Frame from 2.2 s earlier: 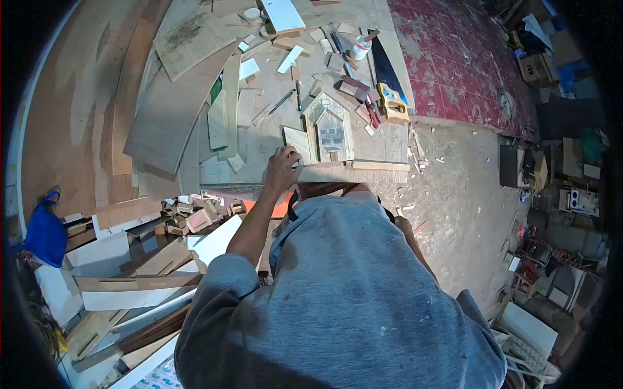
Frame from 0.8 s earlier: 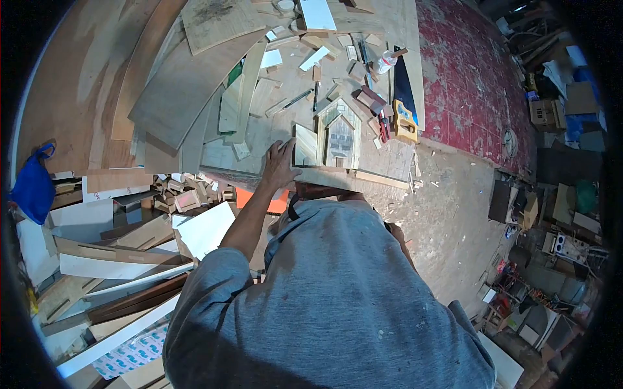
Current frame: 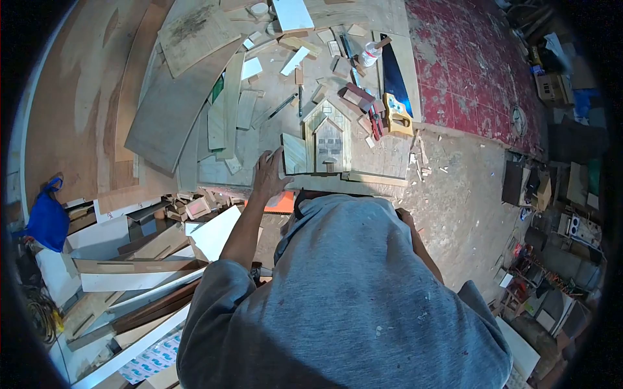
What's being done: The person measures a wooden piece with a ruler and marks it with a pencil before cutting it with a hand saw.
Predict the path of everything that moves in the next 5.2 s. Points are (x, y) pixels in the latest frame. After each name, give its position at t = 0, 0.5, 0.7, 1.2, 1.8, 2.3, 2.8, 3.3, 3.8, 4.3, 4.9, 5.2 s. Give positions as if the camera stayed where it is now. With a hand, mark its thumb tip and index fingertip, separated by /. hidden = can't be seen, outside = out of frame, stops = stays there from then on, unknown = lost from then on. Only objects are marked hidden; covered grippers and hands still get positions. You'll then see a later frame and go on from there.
left hand: (291, 181)/(281, 147) (296, 179)/(293, 158) (296, 178)/(295, 161) (296, 177)/(295, 165) stops
right hand: (392, 216)/(393, 211) (395, 207)/(394, 204) (399, 205)/(397, 202) (400, 203)/(397, 200) (393, 206)/(395, 204) (396, 206)/(397, 205) (399, 208)/(397, 205) (390, 217)/(393, 214) (388, 224)/(390, 222) (393, 222)/(392, 216) stops

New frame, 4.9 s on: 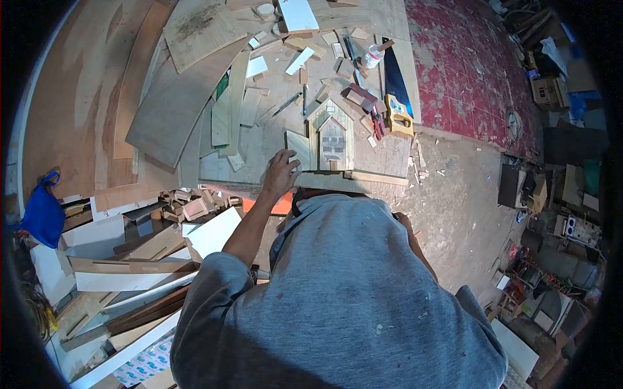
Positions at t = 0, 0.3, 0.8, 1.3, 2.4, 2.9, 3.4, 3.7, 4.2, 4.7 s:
left hand: (299, 173)/(297, 164) (299, 174)/(298, 164) (298, 173)/(297, 163) (298, 173)/(297, 164) (286, 175)/(273, 156) (276, 183)/(265, 170) (278, 166)/(276, 159) (292, 117)/(291, 116) (321, 82)/(325, 82) (292, 83)/(291, 83)
right hand: (390, 218)/(391, 215) (391, 217)/(390, 214) (392, 216)/(392, 214) (393, 213)/(395, 209) (372, 144)/(374, 141) (375, 144)/(372, 140) (374, 143)/(372, 141) (387, 153)/(388, 149) (417, 212)/(417, 215) (414, 196)/(413, 198)

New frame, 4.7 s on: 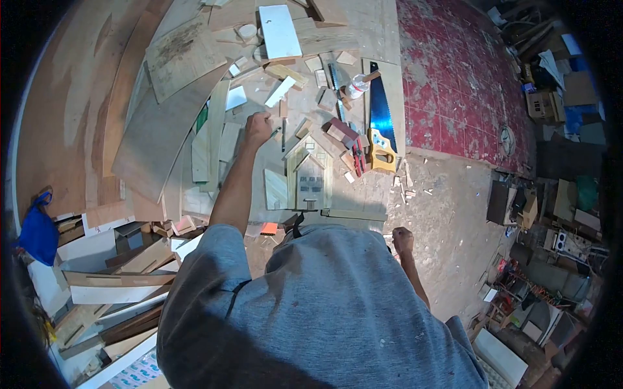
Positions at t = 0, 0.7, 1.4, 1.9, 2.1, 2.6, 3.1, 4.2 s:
short flat wooden strip: (303, 127) (304, 126) (306, 124) (266, 144) (273, 168) stops
left hand: (270, 120)/(269, 118) (311, 124)/(304, 117) (299, 130)/(298, 125) (265, 142)/(266, 137) (269, 167)/(272, 163) (264, 172)/(273, 162) (263, 169)/(273, 162) (235, 155)/(222, 139)
right hand: (394, 230)/(393, 231) (376, 279)/(376, 280) (383, 262)/(383, 262) (366, 288)/(367, 288) (370, 273)/(372, 274) (365, 276)/(366, 276) (368, 270)/(366, 269) unknown

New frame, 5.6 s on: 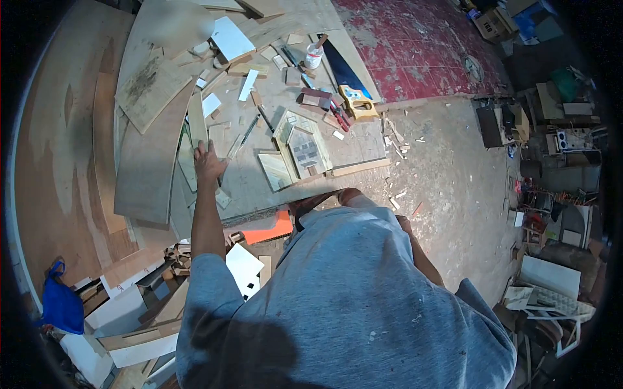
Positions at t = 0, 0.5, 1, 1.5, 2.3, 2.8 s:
left hand: (226, 161)/(209, 141) (240, 206)/(239, 212) (309, 254)/(308, 257) (312, 249)/(310, 249) (221, 152)/(214, 141) (225, 148)/(220, 133)
right hand: (390, 221)/(389, 218) (394, 194)/(394, 186) (378, 154)/(378, 141) (376, 169)/(370, 159) (386, 186)/(387, 169) (395, 232)/(399, 222)

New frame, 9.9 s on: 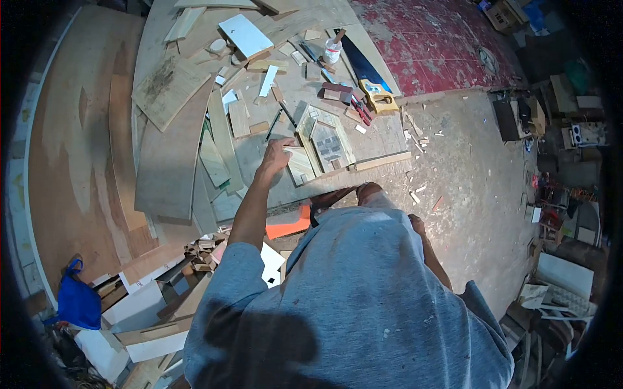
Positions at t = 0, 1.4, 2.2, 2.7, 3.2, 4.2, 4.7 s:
thin pale wooden stick: (293, 148) (283, 158) (281, 150) (279, 140) (272, 133) (258, 121) (258, 121)
left hand: (290, 154)/(293, 140) (294, 168)/(288, 169) (290, 155)/(271, 147) (269, 144)/(268, 141) (231, 82)/(229, 77) (273, 147)/(278, 143) (287, 156)/(290, 142)
right hand: (405, 219)/(404, 216) (421, 164)/(420, 160) (417, 170)/(417, 168) (421, 182)/(420, 180) (424, 182)/(423, 180) (416, 191)/(416, 188) unknown

